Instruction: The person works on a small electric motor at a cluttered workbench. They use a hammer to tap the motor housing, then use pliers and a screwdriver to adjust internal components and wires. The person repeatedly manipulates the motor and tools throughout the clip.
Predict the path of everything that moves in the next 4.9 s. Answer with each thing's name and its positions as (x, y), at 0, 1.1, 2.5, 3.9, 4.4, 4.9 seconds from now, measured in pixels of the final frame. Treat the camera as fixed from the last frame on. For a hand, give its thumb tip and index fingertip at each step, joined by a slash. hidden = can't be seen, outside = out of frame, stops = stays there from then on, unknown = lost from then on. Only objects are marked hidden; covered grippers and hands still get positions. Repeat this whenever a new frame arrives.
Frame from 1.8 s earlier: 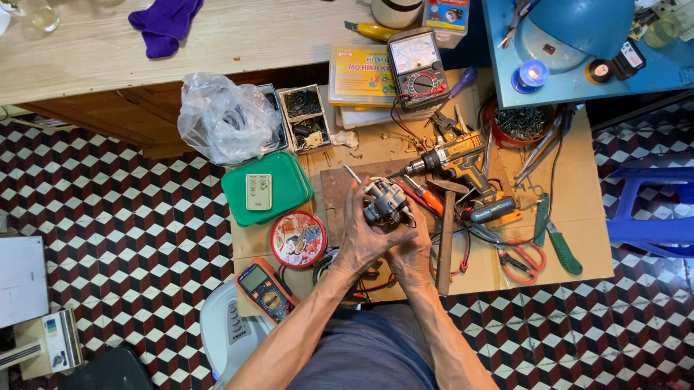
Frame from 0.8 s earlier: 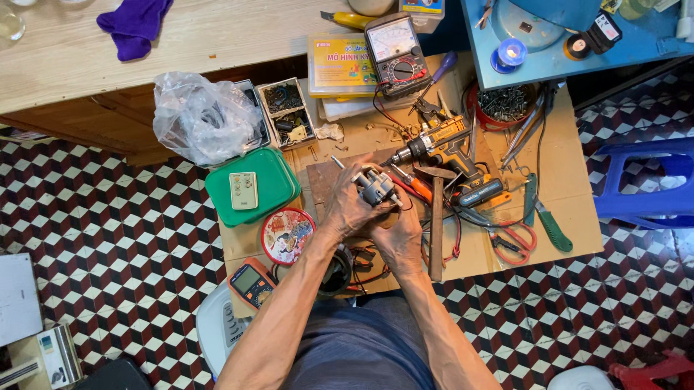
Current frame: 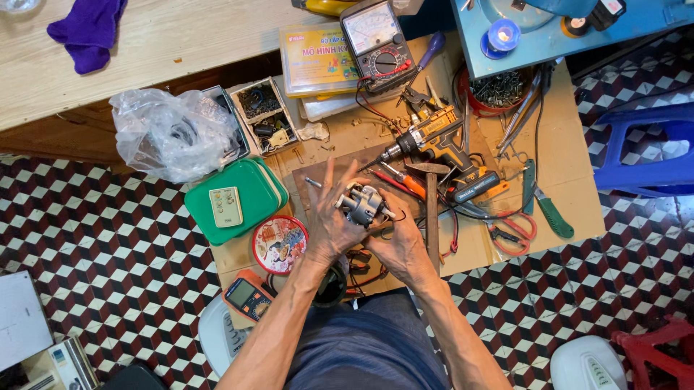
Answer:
small electric motor: (363, 205) (359, 203) (360, 202) (377, 219) (379, 217) (382, 216)
hammer with wooden handle: (432, 210) (432, 208) (407, 223) (417, 217) stops
left hand: (381, 221)/(367, 184) (378, 218)/(362, 181) (379, 221)/(348, 166) (387, 239)/(386, 200) (390, 237)/(389, 200) (391, 235)/(389, 198)
right hand: (361, 239)/(383, 190) (431, 206)/(457, 191) (386, 205)/(382, 207) (402, 198)/(400, 192) (405, 195)/(403, 192) (408, 192)/(407, 189)

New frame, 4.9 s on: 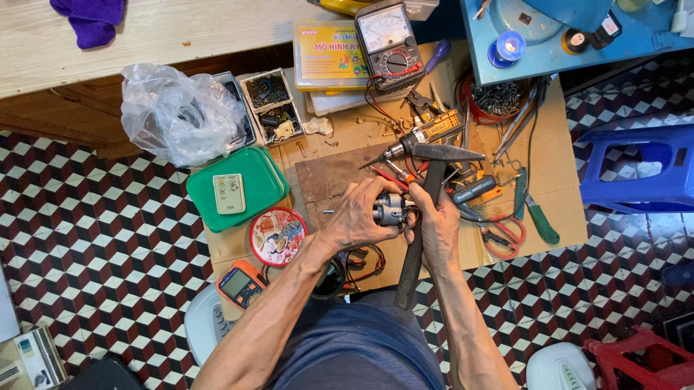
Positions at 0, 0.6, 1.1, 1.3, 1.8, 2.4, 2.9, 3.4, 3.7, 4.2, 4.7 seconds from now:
hammer with wooden handle: (424, 211) (427, 210) (429, 213) (430, 212) (448, 230) (444, 244) (420, 216) (408, 207) (412, 204) (446, 248) (413, 264)
left hand: (396, 229)/(395, 193) (397, 230)/(408, 178) (414, 240)/(410, 190) (412, 240)/(409, 192) (407, 239)/(412, 191) (395, 229)/(401, 187) (391, 234)/(400, 191) (386, 233)/(403, 188) (391, 229)/(405, 187) (383, 240)/(396, 197) (385, 245)/(396, 209)
right hand: (417, 186)/(413, 185) (416, 189)/(411, 189) (419, 191)/(415, 189) (413, 193)/(413, 188) (436, 216)/(449, 194) (430, 253)/(452, 215) (408, 212)/(409, 209) (394, 206)/(404, 199) (397, 202)/(407, 197) (437, 261)/(456, 225) (406, 279)/(425, 240)

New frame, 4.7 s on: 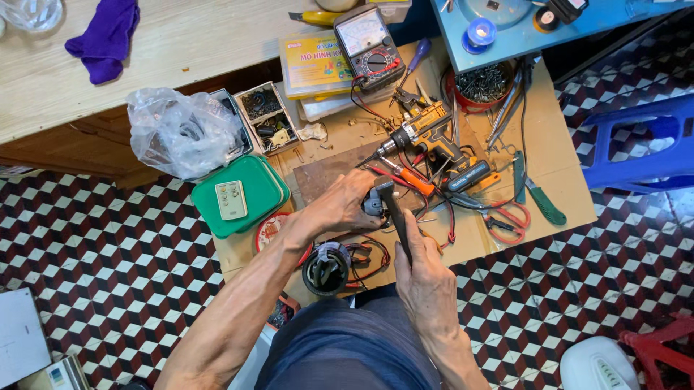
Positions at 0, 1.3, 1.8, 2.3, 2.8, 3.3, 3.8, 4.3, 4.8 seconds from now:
hammer with wooden handle: (402, 233) (409, 244) (407, 237) (410, 236) (411, 237) (423, 242) (408, 237) (404, 237) (406, 232)
left hand: (379, 223)/(387, 189) (381, 225)/(397, 186) stops
right hand: (399, 249)/(411, 208) (398, 255)/(416, 225) (398, 249)/(413, 218) (401, 251)/(417, 222) (401, 251)/(417, 219) (410, 253)/(433, 223) (401, 254)/(418, 219) (397, 250)/(409, 218) (402, 249)/(417, 218)

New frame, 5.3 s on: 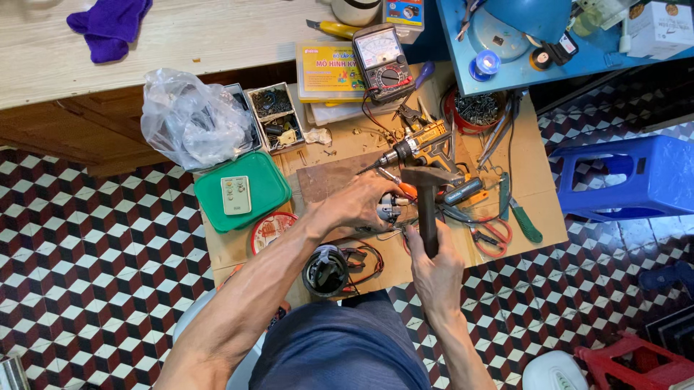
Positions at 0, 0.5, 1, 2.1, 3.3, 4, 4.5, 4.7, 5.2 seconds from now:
hammer with wooden handle: (428, 225) (416, 195) (421, 193) (451, 202) (460, 228) (424, 238) stops
left hand: (388, 228)/(408, 195) (383, 228)/(398, 191) (383, 230)/(400, 189) (381, 226)/(404, 190) (379, 229)/(400, 194) (378, 229)/(397, 196) (375, 214)/(404, 189) (378, 231)/(403, 188) (376, 216)/(406, 192)
right hand: (410, 231)/(423, 221) (400, 193)/(405, 197) (401, 191)/(408, 198) (434, 203)/(442, 186) (447, 240)/(460, 220) (422, 261)/(438, 224) stops

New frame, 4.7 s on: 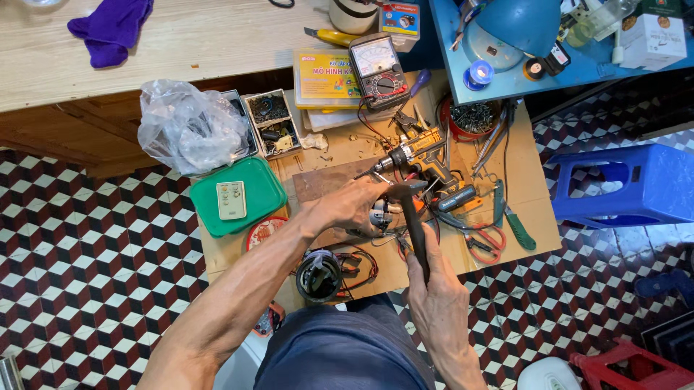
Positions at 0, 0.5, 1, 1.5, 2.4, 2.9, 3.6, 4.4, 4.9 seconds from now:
hammer with wooden handle: (416, 237) (418, 240) (437, 225) (429, 237) (418, 243) stops
left hand: (372, 232)/(396, 191) (370, 218)/(399, 195) (382, 223)/(405, 196) (376, 231)/(393, 198) (379, 226)/(405, 198) (378, 225)/(403, 200) (373, 222)/(402, 195) (375, 233)/(395, 205) (379, 236)/(400, 204)
right hand: (412, 260)/(429, 226) (410, 260)/(429, 227) (423, 252)/(444, 223) (420, 255)/(437, 225) (412, 261)/(425, 229) (415, 261)/(429, 230) (411, 261)/(424, 229) stops

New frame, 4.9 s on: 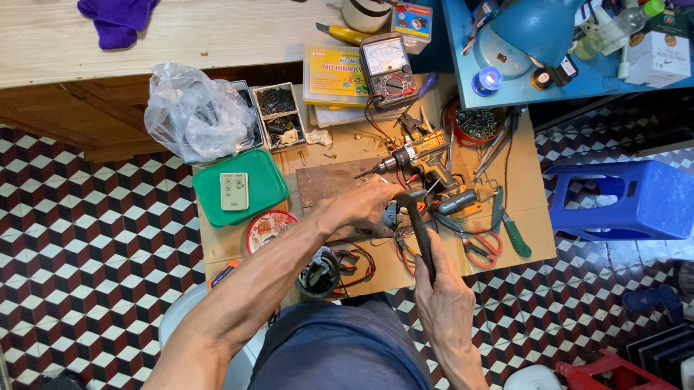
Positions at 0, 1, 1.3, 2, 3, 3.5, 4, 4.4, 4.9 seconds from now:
small electric motor: (390, 214) (389, 212) (388, 214) (390, 210) (356, 217) (322, 280) (314, 306) (349, 252) (366, 251)
hammer with wooden handle: (423, 243) (437, 234) (430, 226) (419, 221) stops
grey-blue plastic cylinder with dark interior: (318, 274) (318, 274) (318, 274) (318, 274) (318, 274) (320, 271) (323, 267) (351, 225) (351, 220)
left hand: (383, 233)/(406, 202) (381, 232)/(399, 199) (384, 236)/(399, 201) (392, 231)/(404, 190) (376, 230)/(359, 190) (338, 293)/(320, 256) (326, 324)/(311, 282) (355, 265)/(364, 232) (358, 267)/(388, 242)
right hand: (415, 260)/(430, 228) (439, 248)/(448, 229) (428, 226)/(437, 208) (401, 226)/(397, 185) (370, 182)/(372, 172) (355, 263)/(341, 259) (334, 275)/(331, 274) (365, 237)/(359, 228) (359, 265)/(373, 230)

